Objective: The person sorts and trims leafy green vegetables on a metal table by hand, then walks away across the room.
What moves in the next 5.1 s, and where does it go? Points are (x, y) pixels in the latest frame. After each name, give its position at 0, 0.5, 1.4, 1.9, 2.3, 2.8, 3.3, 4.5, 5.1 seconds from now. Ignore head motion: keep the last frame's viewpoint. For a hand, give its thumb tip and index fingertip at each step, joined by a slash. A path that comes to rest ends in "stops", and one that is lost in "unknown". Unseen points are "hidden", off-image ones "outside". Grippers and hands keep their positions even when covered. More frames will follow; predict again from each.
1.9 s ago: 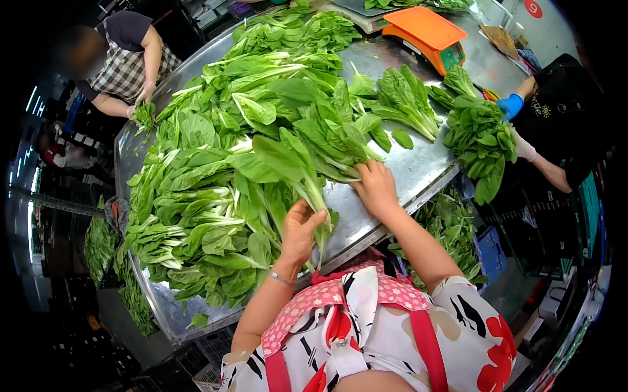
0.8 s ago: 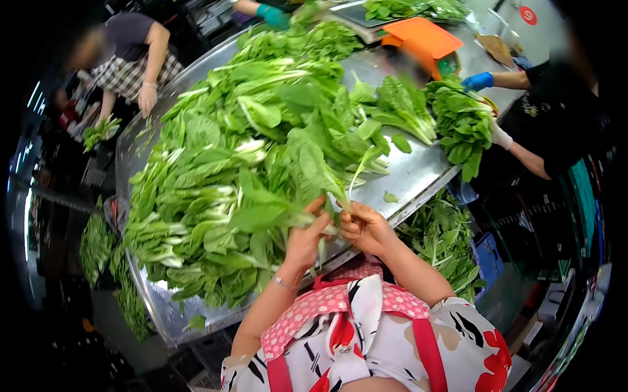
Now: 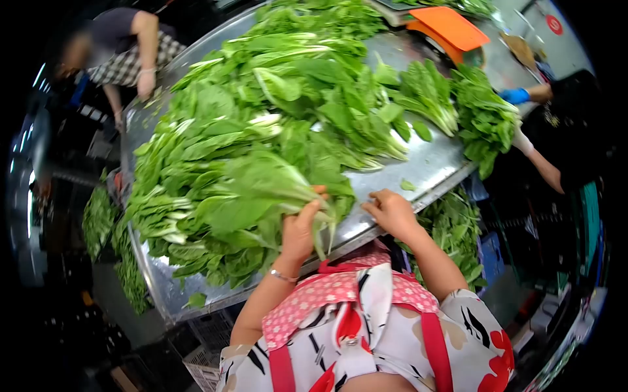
large bunch of bok choy: (270, 188) (274, 179) (318, 174) (305, 179) (299, 176) (294, 187) (283, 192) (281, 176) (267, 184)
left hand: (317, 203)/(318, 190) (323, 195)/(315, 190) (348, 194)/(346, 186) (345, 203)/(343, 194) (325, 195)/(325, 187) (334, 202)/(345, 194) (321, 199)/(323, 192) (328, 194)/(330, 185) (308, 186)/(314, 178)
right hand: (367, 206)/(373, 203) (336, 214)/(339, 205) (375, 189)/(371, 184) (352, 192)/(355, 189) (353, 209)/(359, 199) (354, 192)/(362, 187) (363, 188)/(359, 185) (342, 205)/(344, 200) (397, 169)/(403, 164)

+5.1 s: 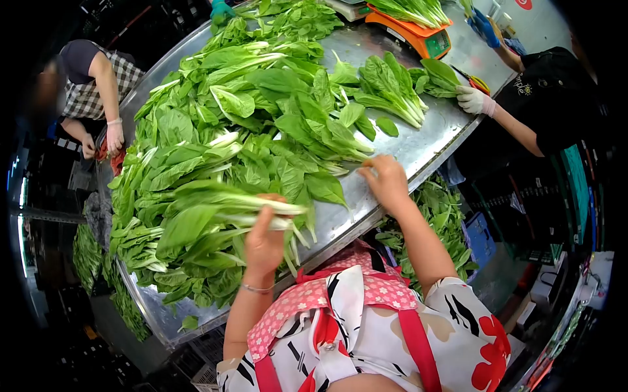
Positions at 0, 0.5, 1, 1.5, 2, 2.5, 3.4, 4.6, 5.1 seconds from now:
large bunch of bok choy: (226, 211) (247, 207) (251, 201) (242, 210) (221, 195) (239, 194) (249, 196) (228, 204) (243, 192)
left hand: (266, 208)/(272, 197) (303, 205)/(298, 197) (308, 208)/(304, 200) (304, 213)/(299, 205) (265, 197)/(260, 186) (287, 207)/(280, 194) (306, 208)/(297, 201) (270, 212)/(281, 206) (308, 198)/(307, 189)
right hand: (362, 172)/(368, 166) (349, 178)/(344, 178) (321, 211)/(321, 199) (310, 213)/(315, 207) (321, 227)/(325, 220) (303, 215)/(303, 210) (315, 213)/(322, 205) (357, 162)/(351, 163) (330, 188)/(330, 180)

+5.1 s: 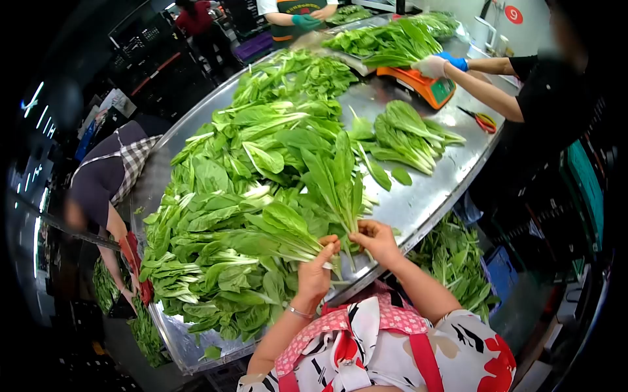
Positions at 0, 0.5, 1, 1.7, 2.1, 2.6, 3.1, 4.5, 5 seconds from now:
large bunch of bok choy: (275, 237) (277, 234) (293, 217) (341, 199) (373, 194) (321, 205) (252, 245) (275, 237) (292, 231)
left hand: (331, 243)/(330, 236) (320, 247)/(313, 238) (311, 256)/(306, 245) (325, 238)/(332, 244) (344, 237)/(349, 238) (340, 247)/(338, 238) (300, 251)/(298, 238) (308, 250)/(313, 236) (331, 244)/(329, 234)
right hand: (350, 235)/(350, 228) (333, 266)/(332, 263) (327, 261)/(327, 249) (342, 251)/(347, 243) (359, 249)/(357, 241) (352, 252)/(353, 240) (321, 249)/(320, 243) (379, 197)/(378, 197) (349, 251)/(349, 247)

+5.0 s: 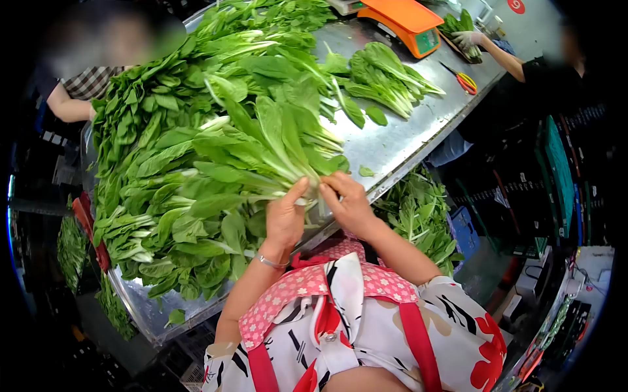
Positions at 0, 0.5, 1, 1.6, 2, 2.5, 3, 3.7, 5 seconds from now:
large bunch of bok choy: (257, 162) (229, 154) (245, 163) (264, 147) (313, 121) (396, 66) stops
small bunch of bok choy: hidden hidden hidden hidden hidden hidden hidden (325, 91) (285, 126)
left hand: (302, 181)/(298, 169) (277, 183)/(272, 169) (289, 185)/(280, 169) (300, 177)/(293, 161) (357, 169)/(347, 152) (355, 168)/(345, 147) (315, 206)/(307, 186) (308, 209)/(295, 188) (320, 161)/(324, 159)
right hand: (322, 189)/(321, 184) (315, 183)/(320, 176) (300, 190)/(307, 186) (314, 183)/(315, 178) (332, 160)/(347, 126) (399, 78)/(412, 62) (342, 154)/(347, 117) (333, 124)/(353, 93) (323, 170)/(316, 168)

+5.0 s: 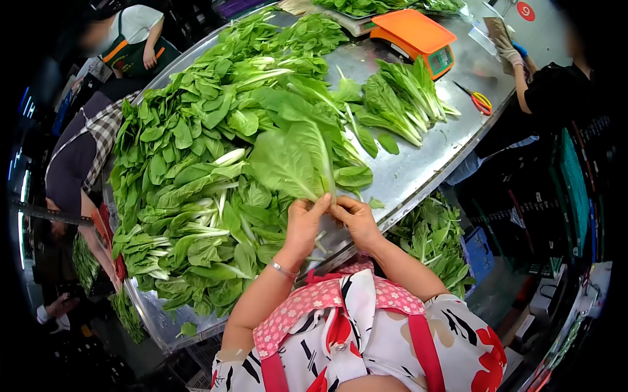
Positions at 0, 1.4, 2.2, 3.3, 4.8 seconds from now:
small bunch of bok choy: (294, 162) (264, 177) (278, 183) (280, 184) (297, 156)
left hand: (328, 198)/(332, 194) (305, 194)/(306, 185) (313, 203)/(313, 194) (318, 202)/(320, 191) (327, 183)/(323, 170)
right hand: (331, 205)/(324, 202) (320, 208)/(324, 204) (356, 167)/(362, 167) (358, 169)/(361, 175) (351, 220)/(355, 207)

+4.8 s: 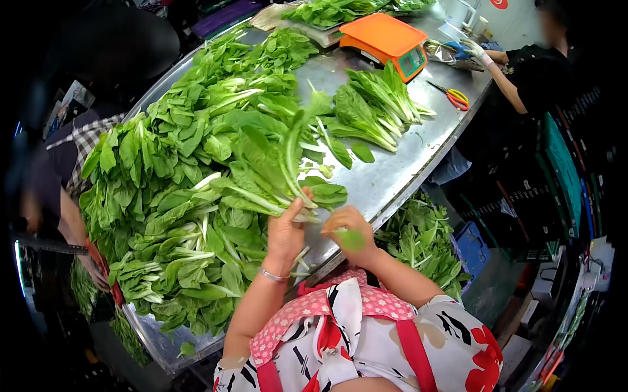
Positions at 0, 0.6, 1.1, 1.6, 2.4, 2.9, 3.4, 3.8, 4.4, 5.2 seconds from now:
small bunch of bok choy: (270, 176) (304, 182) (362, 106) (364, 94) (364, 101) stops
handful of long loose leaves: hidden hidden hidden (277, 200) (254, 222) (351, 153) (424, 148) (460, 186) hidden hidden
handful of leaf scraps: hidden hidden hidden hidden hidden (292, 197) (292, 197) (292, 197) (301, 198) (358, 196)
left hand: (299, 201)/(296, 187) (348, 226)/(335, 202) (346, 205)/(339, 187) (348, 206)/(345, 194) (310, 249)/(279, 239) (381, 224)/(376, 191) (377, 207)/(376, 179) (360, 193)/(362, 176) (312, 219)/(298, 198) (338, 201)/(332, 188)
right hand: (325, 235)/(328, 222) (326, 209)/(340, 177) (364, 128)/(384, 101) (363, 118)/(376, 88) (282, 239)/(280, 198) (355, 174)/(354, 163) (421, 167)/(418, 166) (449, 207)/(453, 206) (339, 207)/(338, 153) (408, 196)/(408, 175)

